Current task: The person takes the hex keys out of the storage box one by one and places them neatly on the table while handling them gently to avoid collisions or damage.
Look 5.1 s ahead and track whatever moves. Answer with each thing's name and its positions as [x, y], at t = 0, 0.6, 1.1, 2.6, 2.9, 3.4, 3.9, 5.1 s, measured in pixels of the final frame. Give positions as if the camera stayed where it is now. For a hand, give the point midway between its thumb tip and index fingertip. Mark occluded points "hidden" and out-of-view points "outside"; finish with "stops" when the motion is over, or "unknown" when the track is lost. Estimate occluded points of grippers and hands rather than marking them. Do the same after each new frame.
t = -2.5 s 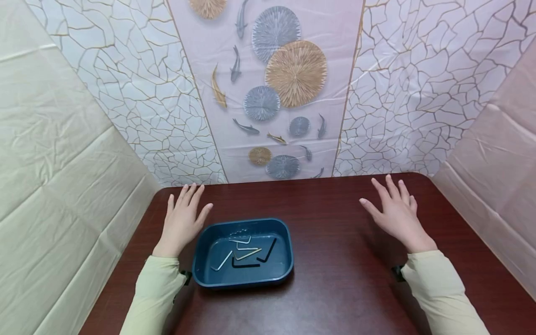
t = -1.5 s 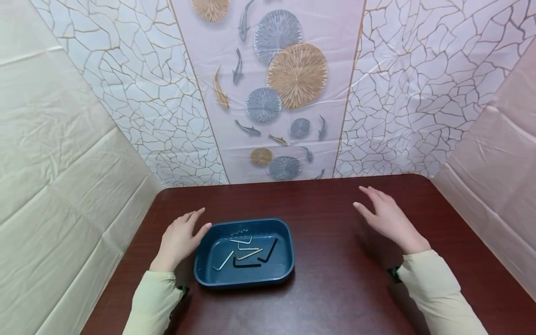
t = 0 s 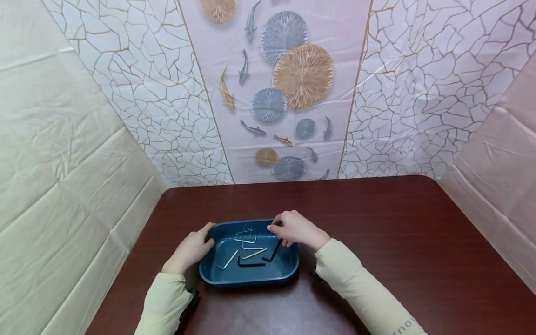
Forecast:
black hex key: [275, 252] [275, 252] [275, 252] hidden [262, 241] [258, 244] [257, 247] [267, 244]
right hand: [274, 228] [268, 240] [267, 247] [269, 247] [272, 249] [270, 250] [269, 253] [266, 237]

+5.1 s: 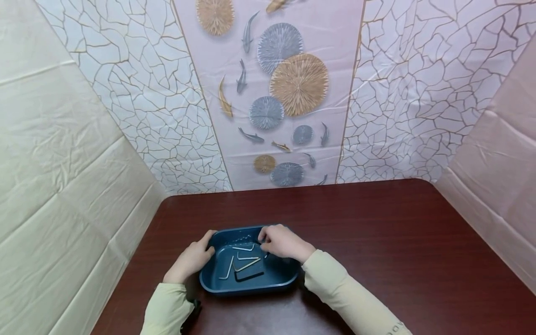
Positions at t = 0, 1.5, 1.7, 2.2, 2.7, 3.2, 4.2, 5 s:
black hex key: [266, 249] [317, 228] [320, 233] [321, 236] stops
right hand: [266, 242] [320, 227] [323, 230] [324, 232] [325, 233] [326, 233] [325, 227] [295, 222]

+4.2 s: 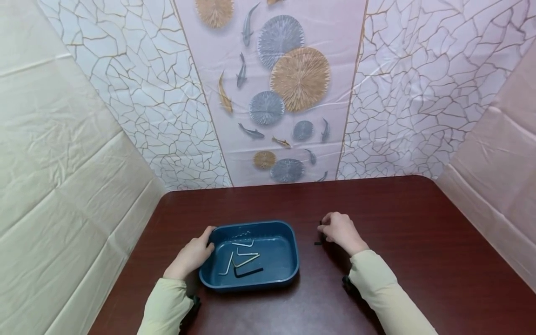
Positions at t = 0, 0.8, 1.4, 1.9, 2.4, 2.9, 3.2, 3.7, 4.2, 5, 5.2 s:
black hex key: [247, 274] [247, 274] [247, 274] [247, 274] [247, 274] [247, 274] [247, 274] [245, 274] [252, 272] [260, 266] [261, 265]
right hand: [325, 224] [295, 219] [268, 233] [261, 248] [250, 255] [245, 259] [246, 266] [250, 270] [260, 266] [263, 257] [265, 258]

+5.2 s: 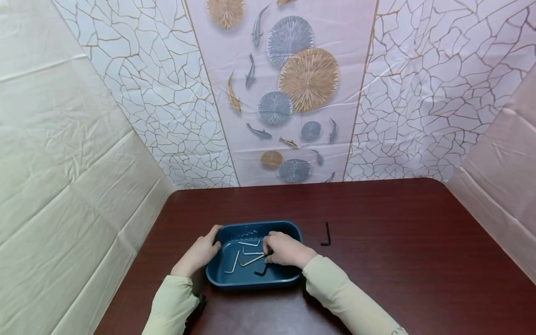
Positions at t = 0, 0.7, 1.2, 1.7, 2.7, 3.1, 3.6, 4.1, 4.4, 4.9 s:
black hex key: [267, 265] [267, 263] [274, 266] [276, 261] [269, 251] [270, 247] [280, 233] [312, 220] [330, 217] [342, 224]
right hand: [271, 258] [276, 257] [279, 253] [277, 256] [275, 249] [273, 244] [280, 222] [310, 208] [329, 204] [344, 210]

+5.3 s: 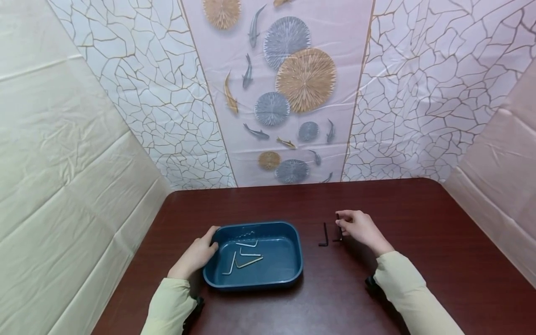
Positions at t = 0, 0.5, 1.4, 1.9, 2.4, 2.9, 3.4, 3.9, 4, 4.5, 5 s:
right hand: [341, 216] [340, 220] [341, 222] [341, 222] [342, 222] [326, 210] [289, 207] [260, 212] [256, 215] [248, 228] [247, 231]

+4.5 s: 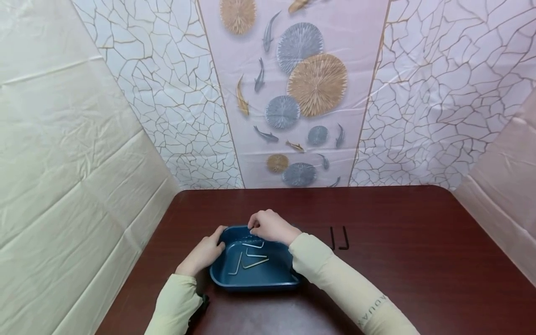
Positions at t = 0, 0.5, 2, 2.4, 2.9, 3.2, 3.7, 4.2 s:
silver hex key: [254, 246] [254, 246] hidden hidden [248, 247] [250, 241] [265, 222] [292, 211]
right hand: [255, 229] [255, 232] [256, 255] [255, 253] [255, 248] [255, 243] [267, 223] [293, 212]

